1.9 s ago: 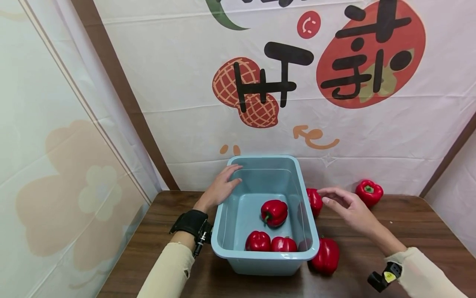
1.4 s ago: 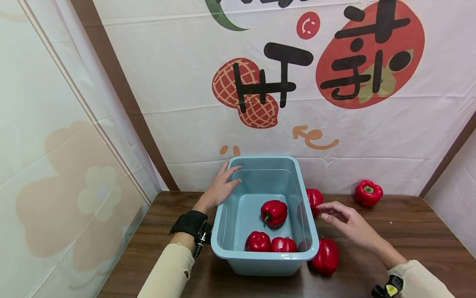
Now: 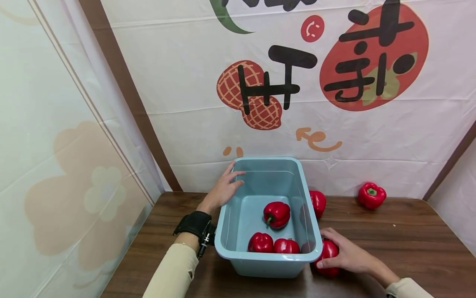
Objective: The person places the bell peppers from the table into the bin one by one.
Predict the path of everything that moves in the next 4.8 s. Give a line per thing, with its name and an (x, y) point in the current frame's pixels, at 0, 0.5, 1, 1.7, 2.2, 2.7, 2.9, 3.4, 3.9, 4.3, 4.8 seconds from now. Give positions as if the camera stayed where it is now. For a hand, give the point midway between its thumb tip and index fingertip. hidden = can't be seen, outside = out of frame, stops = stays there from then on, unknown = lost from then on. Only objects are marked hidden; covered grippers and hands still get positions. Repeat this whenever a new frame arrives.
red bell pepper: (327, 257) (328, 257) (327, 258) (328, 258) (328, 258) (330, 256) (329, 256) (329, 251) (331, 246) (332, 244) (336, 237)
right hand: (306, 246) (305, 245) (305, 246) (304, 247) (304, 247) (306, 247) (306, 246) (306, 242) (309, 238) (310, 236) (314, 230)

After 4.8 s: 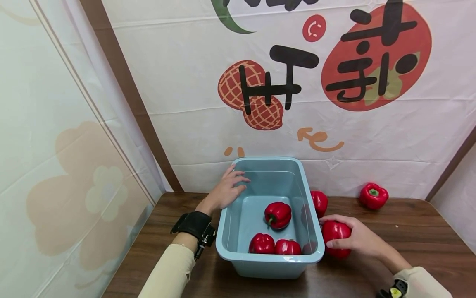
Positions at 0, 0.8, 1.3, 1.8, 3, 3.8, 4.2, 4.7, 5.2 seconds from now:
red bell pepper: (338, 238) (343, 231) (346, 226) (347, 222) (349, 214) (348, 208) (347, 206) (346, 203) (343, 200)
right hand: (316, 231) (322, 223) (325, 219) (325, 215) (327, 208) (325, 202) (325, 200) (324, 197) (321, 194)

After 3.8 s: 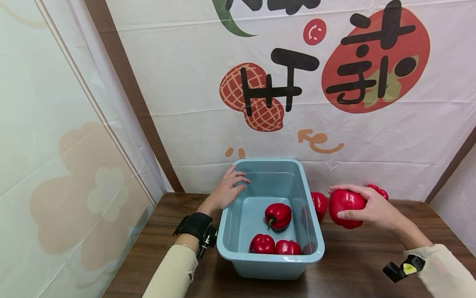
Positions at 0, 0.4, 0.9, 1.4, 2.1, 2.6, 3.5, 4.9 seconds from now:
red bell pepper: (347, 209) (347, 207) (346, 204) (343, 200) (335, 195) (325, 194) (307, 201) (291, 209)
right hand: (325, 203) (325, 200) (324, 198) (321, 195) (314, 191) (304, 189) (285, 196) (270, 204)

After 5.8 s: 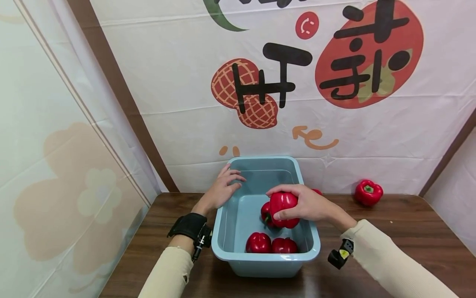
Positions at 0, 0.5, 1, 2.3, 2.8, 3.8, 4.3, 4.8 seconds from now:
red bell pepper: (284, 209) (283, 211) (283, 213) (256, 218) stops
right hand: (263, 206) (262, 207) (261, 211) (264, 204) (272, 195) (306, 179) (308, 181) (305, 185)

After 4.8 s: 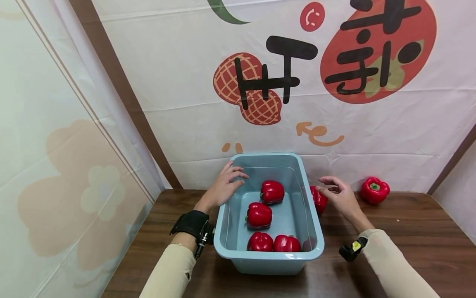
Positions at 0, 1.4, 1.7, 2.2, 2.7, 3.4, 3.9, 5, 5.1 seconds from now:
red bell pepper: (319, 199) (319, 195) (319, 195) (322, 198) (323, 199) (321, 198) (322, 198) (327, 193) (328, 192)

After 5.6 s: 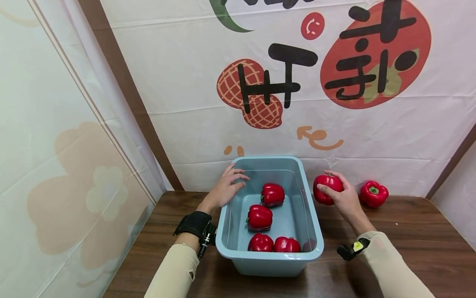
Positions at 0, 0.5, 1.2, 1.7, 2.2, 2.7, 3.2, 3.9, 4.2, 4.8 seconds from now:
red bell pepper: (327, 190) (327, 185) (328, 179) (329, 176) (327, 173) (323, 172) (321, 171) (315, 170) (313, 171) (304, 174)
right hand: (313, 177) (312, 174) (313, 168) (313, 164) (312, 162) (307, 161) (304, 161) (299, 161) (296, 162) (287, 165)

